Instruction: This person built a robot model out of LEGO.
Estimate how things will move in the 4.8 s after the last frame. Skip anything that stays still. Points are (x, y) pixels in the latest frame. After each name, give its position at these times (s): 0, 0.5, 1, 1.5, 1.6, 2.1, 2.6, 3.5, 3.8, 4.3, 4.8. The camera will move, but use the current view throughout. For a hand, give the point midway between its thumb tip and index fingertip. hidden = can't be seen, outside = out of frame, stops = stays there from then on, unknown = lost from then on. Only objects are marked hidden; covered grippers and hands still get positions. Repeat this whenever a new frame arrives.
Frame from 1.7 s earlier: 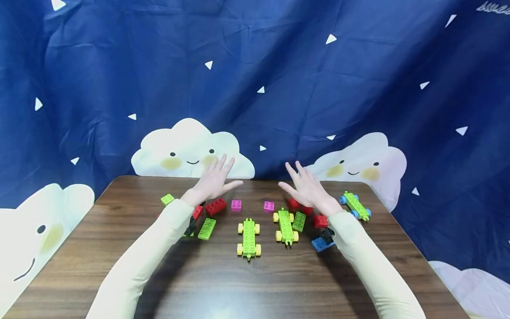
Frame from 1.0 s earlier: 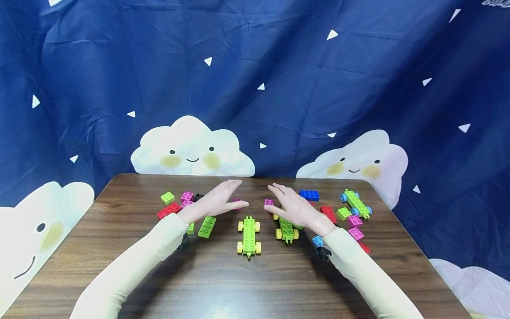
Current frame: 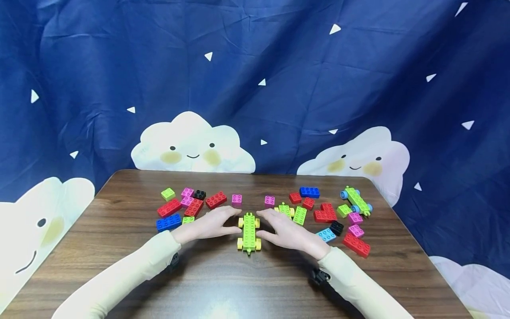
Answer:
small pink square brick: (237, 198) (237, 198) (237, 198) (237, 198) (237, 198) (237, 198) (237, 198) (237, 199) (237, 198) (240, 197) (243, 207)
left hand: (247, 220) (245, 222) (247, 225) (249, 227) (249, 227) (249, 227) (245, 205) (240, 199) (241, 199) (244, 197) (248, 206)

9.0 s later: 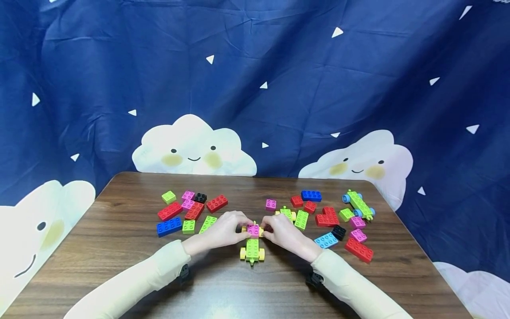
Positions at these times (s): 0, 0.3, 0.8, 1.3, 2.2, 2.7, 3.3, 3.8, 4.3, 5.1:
left hand: (259, 230) (258, 229) (258, 230) (257, 230) (258, 230) (257, 230) (257, 230) (257, 228) (257, 228) (244, 225)

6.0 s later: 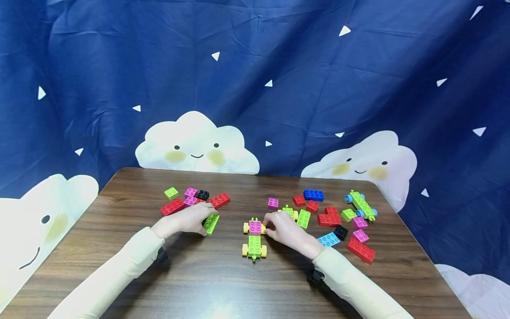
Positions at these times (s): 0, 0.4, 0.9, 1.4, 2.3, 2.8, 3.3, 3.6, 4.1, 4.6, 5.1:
long lime green brick: (210, 223) (211, 224) (222, 222) (241, 227) (253, 232) (254, 231) stops
left hand: (218, 223) (220, 224) (230, 223) (250, 227) (262, 232) stops

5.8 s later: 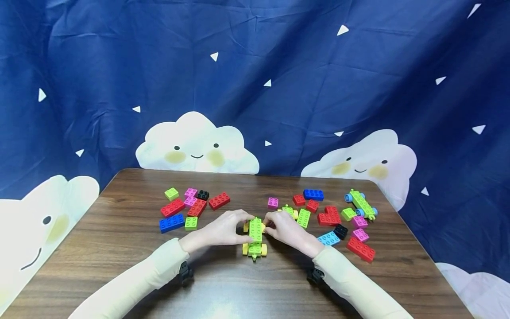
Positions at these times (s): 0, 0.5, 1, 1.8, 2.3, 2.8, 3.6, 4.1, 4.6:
right hand: (269, 227) (270, 227) (270, 227) (269, 227) (269, 227) (269, 228) (269, 228) (277, 218) (310, 198)

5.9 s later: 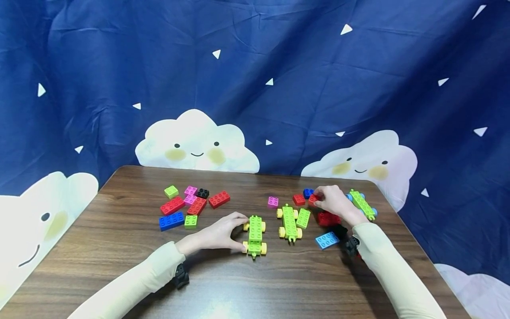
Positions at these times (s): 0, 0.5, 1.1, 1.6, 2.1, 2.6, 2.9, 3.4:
small red square brick: (313, 200) (297, 200) (278, 208) (269, 213) (261, 215) (257, 217) stops
right hand: (320, 199) (303, 198) (284, 207) (274, 213) (266, 216) (262, 218) stops

